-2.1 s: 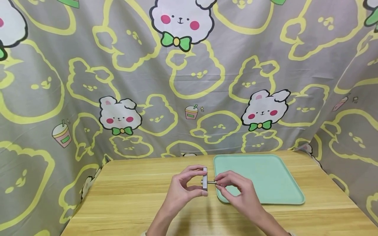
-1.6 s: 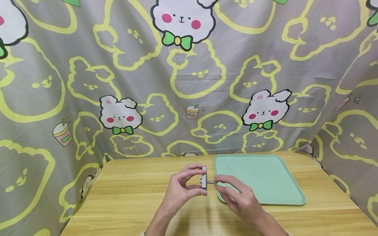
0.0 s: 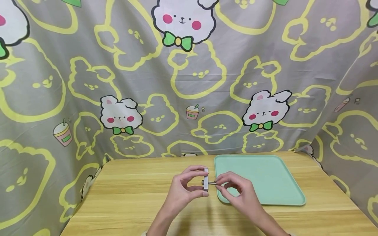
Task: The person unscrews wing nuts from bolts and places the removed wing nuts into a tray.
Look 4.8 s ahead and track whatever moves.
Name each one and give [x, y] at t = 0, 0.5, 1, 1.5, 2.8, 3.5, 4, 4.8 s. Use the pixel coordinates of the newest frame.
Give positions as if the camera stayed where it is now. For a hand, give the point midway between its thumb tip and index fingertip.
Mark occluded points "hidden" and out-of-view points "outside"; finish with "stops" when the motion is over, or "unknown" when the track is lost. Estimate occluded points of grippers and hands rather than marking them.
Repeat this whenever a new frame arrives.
right hand: [218, 188] [217, 192] [221, 178] [218, 184] [217, 190] [218, 183] [217, 187] [217, 193]

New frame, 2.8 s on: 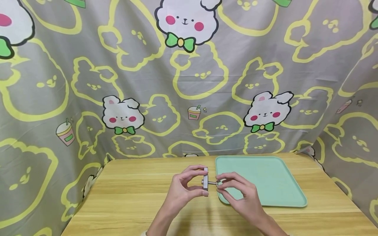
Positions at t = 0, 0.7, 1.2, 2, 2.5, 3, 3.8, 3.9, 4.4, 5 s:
right hand: [219, 190] [219, 184] [219, 187] [218, 193] [218, 188] [219, 183] [219, 188] [218, 188] [220, 194] [223, 178]

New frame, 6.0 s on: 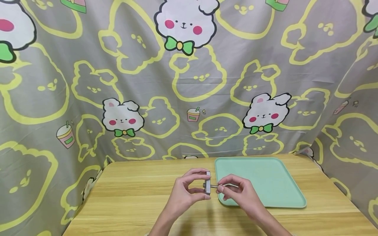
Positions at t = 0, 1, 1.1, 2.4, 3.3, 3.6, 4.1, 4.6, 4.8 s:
right hand: [220, 187] [218, 194] [218, 193] [219, 188] [218, 190] [221, 179] [218, 186] [219, 188] [219, 190]

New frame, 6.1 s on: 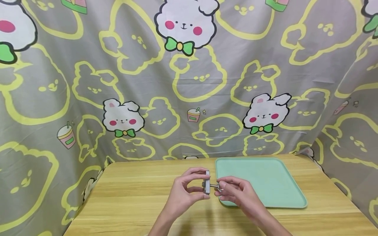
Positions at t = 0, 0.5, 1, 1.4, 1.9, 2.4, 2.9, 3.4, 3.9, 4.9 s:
gray square block with bolt: [207, 184] [209, 184] [204, 181] [204, 183] [202, 196] [200, 201] [201, 204] [207, 208] [219, 212] [214, 216]
metal wing nut: [220, 187] [221, 189] [219, 184] [227, 179] [239, 183] [243, 184] stops
left hand: [211, 188] [212, 190] [207, 186] [208, 187] [204, 197] [203, 202] [205, 207] [211, 212] [221, 214] [214, 220]
right hand: [220, 184] [219, 187] [221, 185] [226, 180] [239, 185] [243, 186] [247, 186] [248, 196] [251, 204] [245, 192]

